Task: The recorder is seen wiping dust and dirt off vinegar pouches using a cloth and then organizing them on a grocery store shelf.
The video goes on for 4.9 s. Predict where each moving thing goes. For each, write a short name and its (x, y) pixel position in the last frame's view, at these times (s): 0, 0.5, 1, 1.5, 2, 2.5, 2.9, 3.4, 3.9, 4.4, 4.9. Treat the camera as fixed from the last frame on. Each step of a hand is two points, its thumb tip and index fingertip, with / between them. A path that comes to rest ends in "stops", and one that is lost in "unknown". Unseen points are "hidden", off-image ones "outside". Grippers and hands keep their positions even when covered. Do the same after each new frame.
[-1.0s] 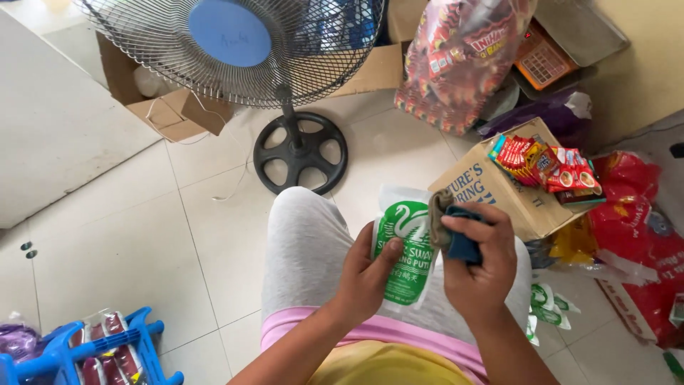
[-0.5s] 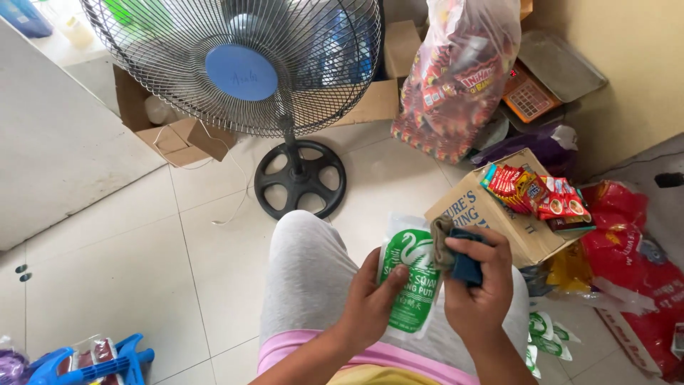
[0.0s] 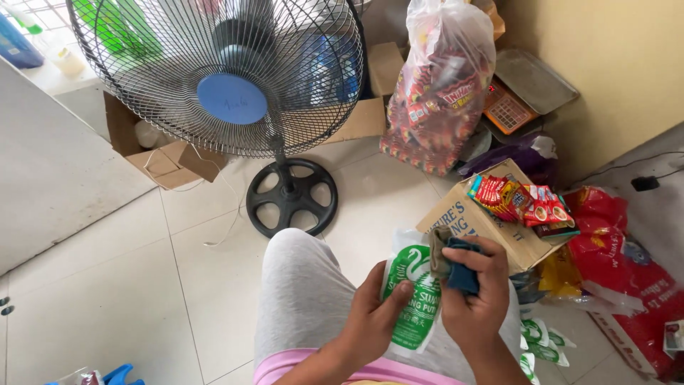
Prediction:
green and white vinegar pouch: (413, 294) (414, 292) (417, 288) (428, 294) (400, 276) (399, 263) (428, 292) (434, 284) (433, 300) (413, 291) (421, 277)
blue and olive cloth: (453, 260) (456, 268) (463, 263) (483, 256) (424, 314) (423, 325) (476, 286) (485, 268) (484, 273) (463, 276) (435, 315)
left hand: (406, 282)/(411, 269) (407, 280)/(412, 266) (410, 276)/(416, 262) (420, 285)/(423, 271) (395, 265)/(397, 252) (394, 257)/(396, 244) (428, 285)/(430, 267) (431, 277)/(434, 257) (430, 291)/(434, 274) (413, 283)/(415, 265) (411, 265)/(414, 253)
right hand: (446, 273)/(450, 251) (449, 282)/(454, 260) (455, 276)/(462, 254) (476, 270)/(482, 251) (427, 329)/(419, 311) (421, 337)/(419, 322) (461, 295)/(476, 282) (472, 275)/(486, 263) (469, 279)/(485, 267) (456, 284)/(465, 270) (434, 331)/(431, 311)

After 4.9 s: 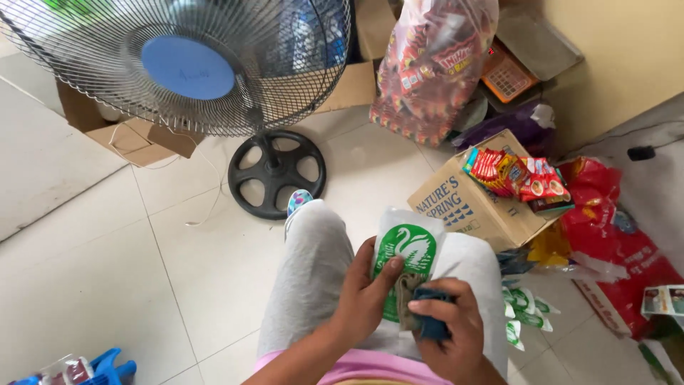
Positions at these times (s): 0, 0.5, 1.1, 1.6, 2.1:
green and white vinegar pouch: (405, 267) (424, 253) (435, 282) (446, 297) (436, 307)
blue and olive cloth: (421, 307) (439, 309) (474, 299) (501, 286) (500, 290)
left hand: (394, 256)/(397, 242) (417, 248)/(419, 232) (438, 289)/(436, 256) (449, 308)/(449, 266) (440, 320)/(447, 280)
right hand: (420, 323)/(417, 304) (432, 320)/(447, 292) (468, 306)/(475, 284) (499, 287)/(505, 274) (494, 299)/(495, 286)

